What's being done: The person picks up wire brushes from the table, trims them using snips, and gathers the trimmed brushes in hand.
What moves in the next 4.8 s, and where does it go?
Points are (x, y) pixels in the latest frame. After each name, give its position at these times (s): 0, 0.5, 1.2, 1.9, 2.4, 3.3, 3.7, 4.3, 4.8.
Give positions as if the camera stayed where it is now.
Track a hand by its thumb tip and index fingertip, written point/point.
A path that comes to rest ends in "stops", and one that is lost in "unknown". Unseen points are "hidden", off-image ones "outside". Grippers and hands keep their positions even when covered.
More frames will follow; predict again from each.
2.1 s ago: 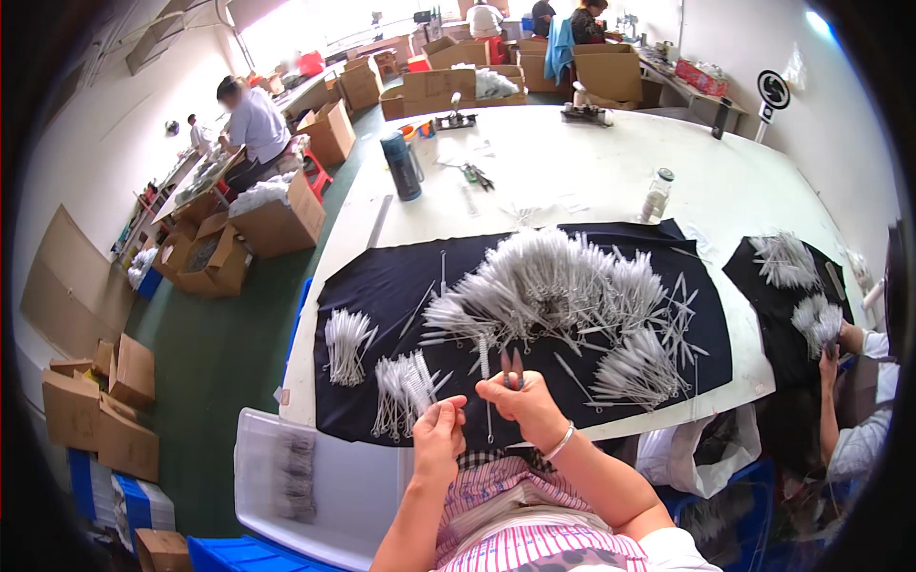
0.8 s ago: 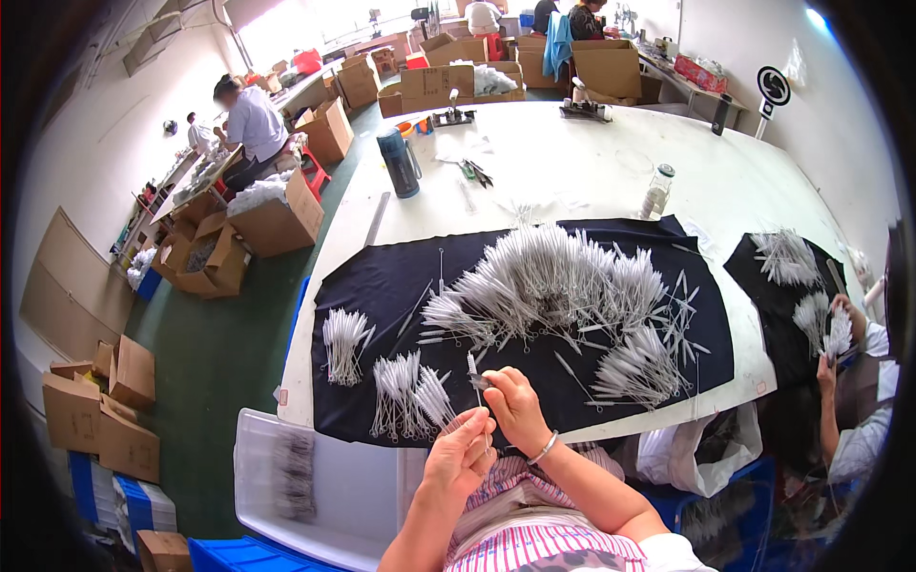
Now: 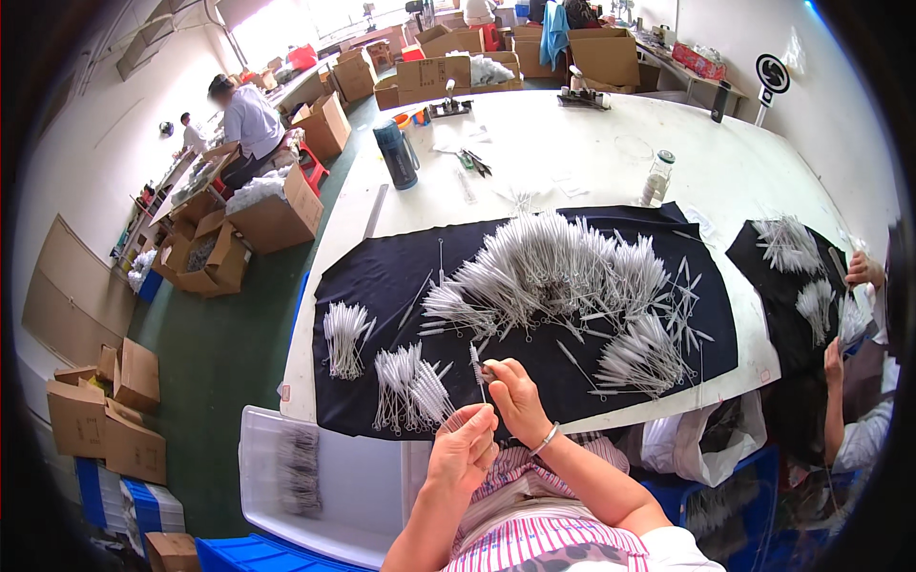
metal thread snips: (490, 375) (488, 372) (461, 368) (482, 370) (512, 356) (547, 357) (550, 364) (557, 364) (565, 357)
small bunch of white wire brushes: (434, 398) (429, 400) (393, 409) (431, 387) (421, 383) (501, 363) (505, 366) (502, 372) (485, 379)
white wire brush: hidden hidden hidden (452, 373) (482, 368) (543, 356) (549, 358) (545, 368) (533, 378)
left hand: (479, 409)/(487, 409) (484, 406)/(487, 405) (415, 414)/(429, 411) (451, 396)/(470, 406) (451, 387)/(464, 389) (539, 381)/(545, 376) (543, 384)/(550, 380) (537, 388)/(546, 383) (525, 402)/(531, 403)
right hand: (490, 382)/(487, 366) (496, 378)/(484, 373) (449, 384)/(455, 395) (456, 388)/(457, 394) (486, 370)/(486, 373) (546, 367)/(545, 350) (550, 370)/(547, 360) (565, 365)/(546, 358) (571, 374)/(575, 355)

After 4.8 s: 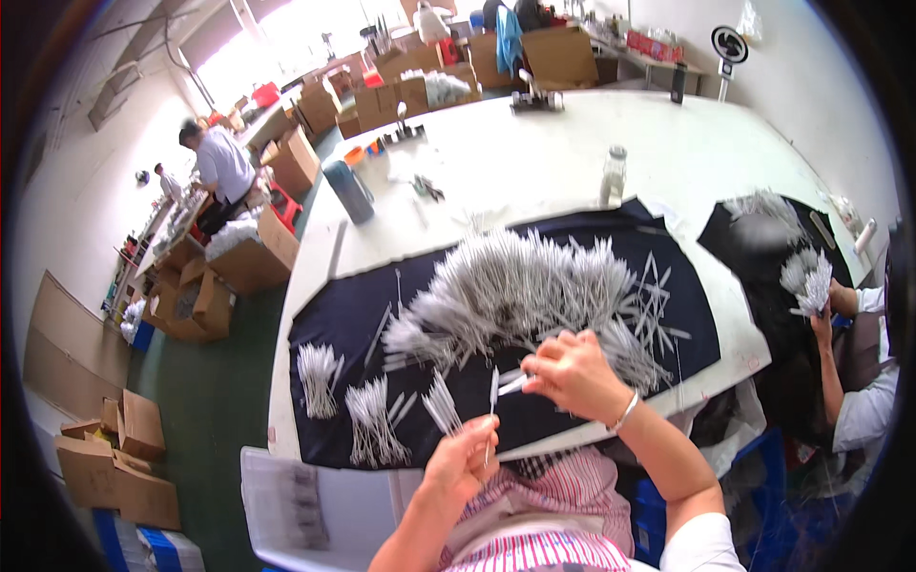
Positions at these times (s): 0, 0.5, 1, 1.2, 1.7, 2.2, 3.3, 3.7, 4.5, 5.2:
metal thread snips: (521, 379) (510, 385) (488, 381) (472, 408) (419, 390) (488, 383) (484, 385) (474, 391) (455, 404) (429, 406)
small bunch of white wire brushes: (444, 408) (440, 407) (420, 417) (428, 421) (377, 438) (405, 425) (402, 421) (397, 422) (399, 431) (408, 418)
white wire brush: (492, 402) (492, 404) (470, 417) (463, 414) (392, 409) hidden hidden hidden hidden hidden
white wire brush: hidden hidden hidden hidden hidden (462, 392) (447, 402) (449, 406) (442, 408) hidden
left hand: (487, 427)/(493, 427) (489, 424)/(490, 423) (473, 431)/(476, 431) (471, 436)/(474, 434) (398, 444)/(414, 441) (423, 424)/(441, 419) (442, 429)/(447, 428) (447, 432)/(450, 433) (445, 437)/(445, 437) (422, 435)/(441, 440)
right hand: (529, 395)/(532, 376) (511, 396)/(528, 381) (485, 400)/(498, 379) (460, 422)/(467, 430) (402, 401)/(412, 412) (460, 397)/(462, 401) (487, 385)/(476, 393) (477, 400)/(487, 379) (444, 418)/(451, 421) (415, 426)/(416, 430)

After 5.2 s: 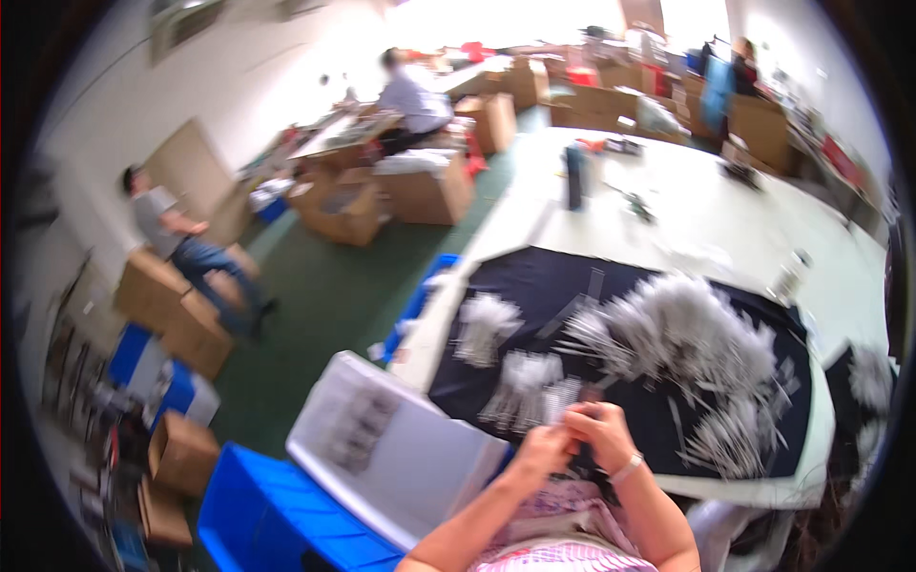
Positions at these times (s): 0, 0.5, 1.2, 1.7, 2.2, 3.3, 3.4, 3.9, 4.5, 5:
metal thread snips: (591, 402) (657, 406) (627, 416) (611, 415) (634, 411) (627, 413) (629, 409) (620, 409) (620, 411) (584, 402)
small bunch of white wire brushes: (558, 405) (588, 404) (574, 411) (581, 418) (574, 417) (572, 417) (569, 414) (562, 413) (567, 415) (518, 415)
white wire brush: hidden (628, 408) (606, 412) (611, 417) (608, 419) (611, 426) (608, 422) (602, 410) (607, 416) (555, 385)
left hand: (563, 425)/(574, 437) (615, 424)/(621, 432) (598, 430)/(606, 429) (599, 433)/(614, 434) (604, 435)/(599, 441) (608, 445)/(605, 445) (606, 444)/(604, 443) (604, 438)/(602, 434) (606, 440)/(606, 438) (540, 428)/(548, 428)
right hand: (570, 414)/(565, 418) (630, 410)/(632, 418) (631, 421)/(622, 416) (612, 420)/(612, 411) (632, 419)/(636, 406) (630, 421)/(642, 410) (633, 417)/(646, 407) (618, 420)/(627, 406) (619, 419)/(622, 410) (568, 410)/(569, 424)

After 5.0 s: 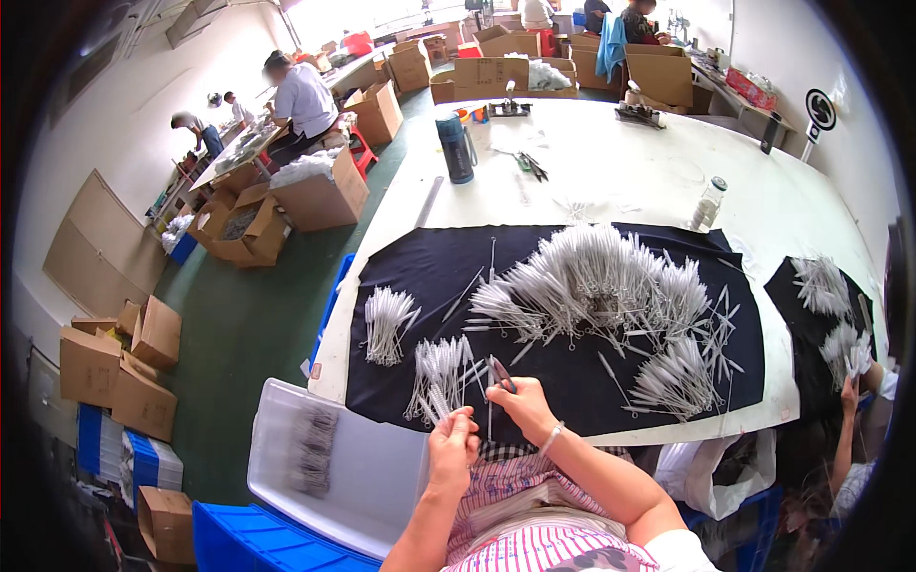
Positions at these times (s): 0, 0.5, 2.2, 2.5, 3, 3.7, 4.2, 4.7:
metal thread snips: (502, 378) (517, 384) (538, 388) (531, 396) (535, 402) (560, 379) (530, 383) (529, 382)
small bunch of white wire brushes: (438, 406) (473, 403) (466, 401) (429, 377) (505, 402) (482, 387) (482, 391) (490, 394)
white wire brush: hidden (495, 389) (498, 389) (458, 372) hidden hidden hidden hidden
left hand: (464, 415)/(472, 412) (489, 410)/(506, 417) (499, 411)/(506, 408) (442, 382)/(437, 382) (517, 421)/(532, 432) (521, 407)/(530, 405) stops
right hand: (488, 389)/(494, 402) (496, 398)/(496, 402) (531, 392)/(523, 394) (518, 402)/(515, 409) (514, 412)/(514, 409) (563, 369)/(543, 376) (536, 391)/(530, 380) (530, 390)/(533, 376)

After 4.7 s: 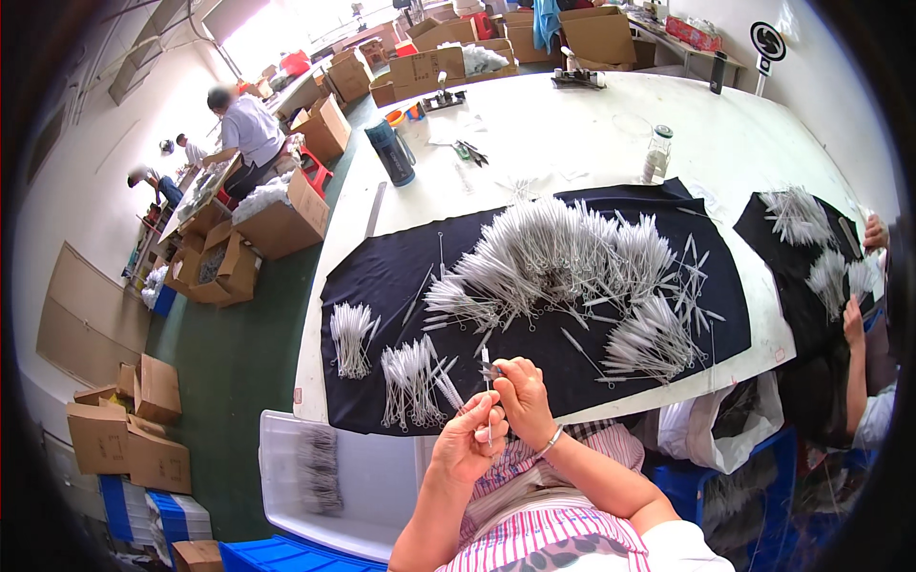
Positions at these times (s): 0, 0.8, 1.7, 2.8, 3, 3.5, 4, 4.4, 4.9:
metal thread snips: (492, 372) (507, 365) (497, 377) (510, 363) (507, 368) (496, 372) (496, 379) (496, 383) (497, 387)
right hand: (495, 380)/(496, 365) (508, 375)/(510, 359) (502, 385)/(500, 370) (510, 373)/(516, 356) (508, 375)/(511, 362) (501, 381)/(499, 369) (499, 387)/(496, 377) stops

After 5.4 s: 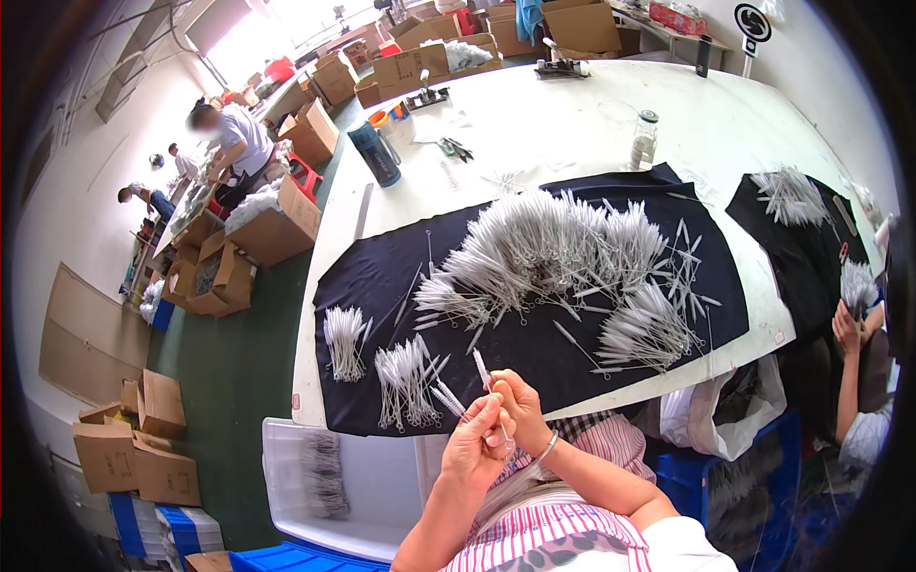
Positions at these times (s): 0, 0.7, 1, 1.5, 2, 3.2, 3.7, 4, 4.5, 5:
metal thread snips: (492, 383) (489, 382) (490, 386) (506, 373) (504, 372) (533, 371) (543, 371) (536, 370) (522, 364) (508, 371)
small bunch of white wire brushes: (449, 399) (450, 400) (453, 401) (405, 387) (432, 368) (459, 359) (466, 366) (468, 372) (455, 378) (468, 383)
white wire brush: (485, 382) (487, 382) (488, 385) (451, 372) hidden hidden hidden hidden hidden hidden
white wire brush: hidden hidden hidden hidden hidden (511, 356) (514, 359) (507, 370) (493, 376) (500, 382)
left hand: (485, 400)/(495, 401) (489, 397)/(493, 406) (492, 397)/(495, 407) (458, 391)/(458, 395) (443, 393)/(458, 384) (485, 387)/(499, 383) (492, 389)/(499, 388) (498, 399)/(507, 400) (486, 405)/(500, 398) (494, 410)/(508, 404)
right hand: (494, 385)/(487, 382) (498, 388)/(487, 380) (496, 388)/(488, 382) (510, 378)/(492, 381) (513, 376)/(492, 381) (508, 372)/(506, 376) (515, 374)/(512, 378) (512, 383)/(509, 388) (532, 369)/(513, 377) (510, 380)/(510, 367)

